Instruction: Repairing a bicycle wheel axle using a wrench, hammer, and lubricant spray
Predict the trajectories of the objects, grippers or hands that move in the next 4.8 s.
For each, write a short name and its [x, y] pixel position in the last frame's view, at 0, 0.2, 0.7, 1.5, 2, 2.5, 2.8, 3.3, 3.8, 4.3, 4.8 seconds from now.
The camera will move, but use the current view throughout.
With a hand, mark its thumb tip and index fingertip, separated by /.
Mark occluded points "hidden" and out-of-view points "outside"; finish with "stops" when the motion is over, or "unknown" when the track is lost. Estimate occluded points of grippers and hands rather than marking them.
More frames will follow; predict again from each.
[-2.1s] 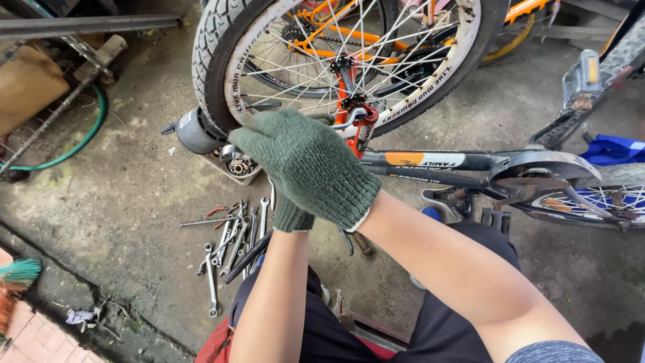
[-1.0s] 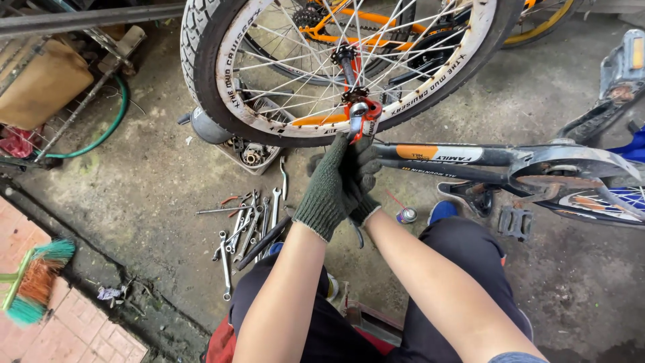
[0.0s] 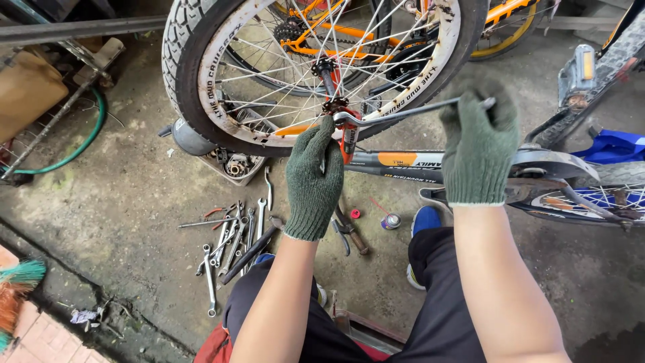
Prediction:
long silver offset ring wrench: [408, 112] [409, 88] [289, 134] [361, 136] [392, 132] [421, 88] [370, 82] [305, 123] [301, 143] [326, 142] [350, 136]
left hand: [336, 148]/[332, 120] [337, 152]/[334, 121] [263, 148]/[249, 127] [363, 159]/[356, 139] [375, 141]/[377, 128] [345, 142]/[350, 130] [315, 141]/[312, 122] [299, 132]/[290, 123] [284, 138]/[293, 149] [298, 150]/[321, 167] [334, 172]/[333, 174]
right hand: [468, 95]/[488, 81] [477, 35]/[500, 12] [189, 155]/[190, 154] [329, 172]/[332, 161] [394, 156]/[404, 141] [467, 55]/[461, 53] [362, 42]/[360, 26] [249, 156]/[237, 117] [298, 185]/[294, 149] [309, 147]/[309, 144] [341, 149]/[348, 150]

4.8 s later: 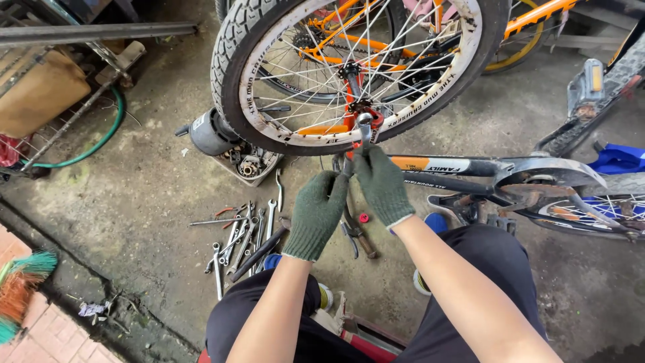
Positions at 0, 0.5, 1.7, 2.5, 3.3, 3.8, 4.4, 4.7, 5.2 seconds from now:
long silver offset ring wrench: [363, 143] [397, 131] [332, 103] [295, 147] [352, 146] [352, 151] [391, 151] [426, 129] [369, 86]
left hand: [346, 178]/[344, 179] [353, 169]/[345, 156] [370, 133]/[359, 117] [348, 125]/[347, 125] [335, 148]/[357, 174] [345, 160]/[342, 186] [364, 143]/[354, 126] [357, 147]/[355, 130] [355, 148]/[346, 128]
right hand: [355, 156]/[360, 156] [420, 133]/[421, 122] [293, 136]/[271, 123] [355, 124]/[367, 107] [364, 155]/[373, 144] [329, 197]/[332, 178] [414, 164]/[418, 157] [490, 117]/[499, 113] [337, 71]/[357, 22]

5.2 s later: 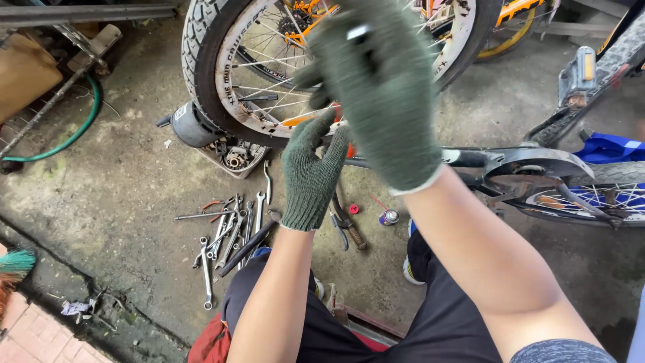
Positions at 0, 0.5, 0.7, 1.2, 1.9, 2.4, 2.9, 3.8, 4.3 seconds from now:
long silver offset ring wrench: [351, 66] [291, 122] [294, 121] [298, 140] [354, 143] [422, 112] [276, 117] [345, 143] [360, 144]
left hand: [341, 134]/[332, 114] [295, 132]/[287, 112] [277, 129]/[269, 109] [269, 142]/[255, 129] [340, 155]/[340, 147] [355, 146]/[344, 116] [246, 123]/[262, 124] [325, 156]/[332, 165] [353, 173]/[351, 166]
right hand: [317, 49]/outside [235, 173]/[209, 129] [249, 195]/[238, 147] [297, 183]/[300, 159] [331, 179]/[334, 171] [467, 103]/[474, 88] [246, 115]/[247, 104] [325, 175]/[333, 165] [355, 170]/[357, 164]

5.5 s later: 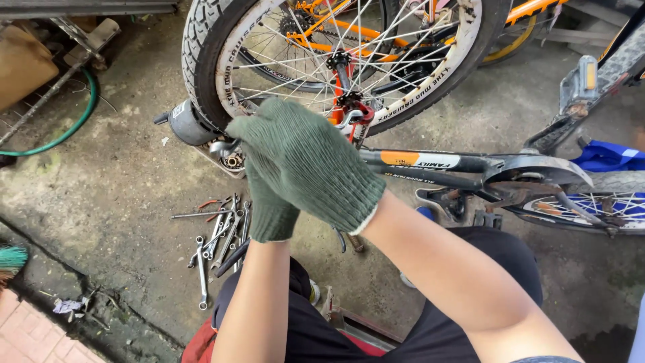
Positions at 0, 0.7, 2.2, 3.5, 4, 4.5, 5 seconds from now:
long silver offset ring wrench: [317, 128] [329, 146] [284, 125] [379, 149] [442, 98] [310, 109] [289, 149]
left hand: [311, 138]/[293, 120] [304, 156]/[310, 152] [260, 152]/[252, 117] [345, 169]/[346, 155] [321, 149]/[325, 134] [283, 142]/[290, 122] [237, 161]/[233, 144]
right hand: [254, 147]/[237, 127] [327, 189]/[329, 175] [262, 119]/[258, 106] [395, 169]/[393, 159] [488, 75]/[500, 72] [285, 103]/[286, 92] [261, 176]/[260, 155]

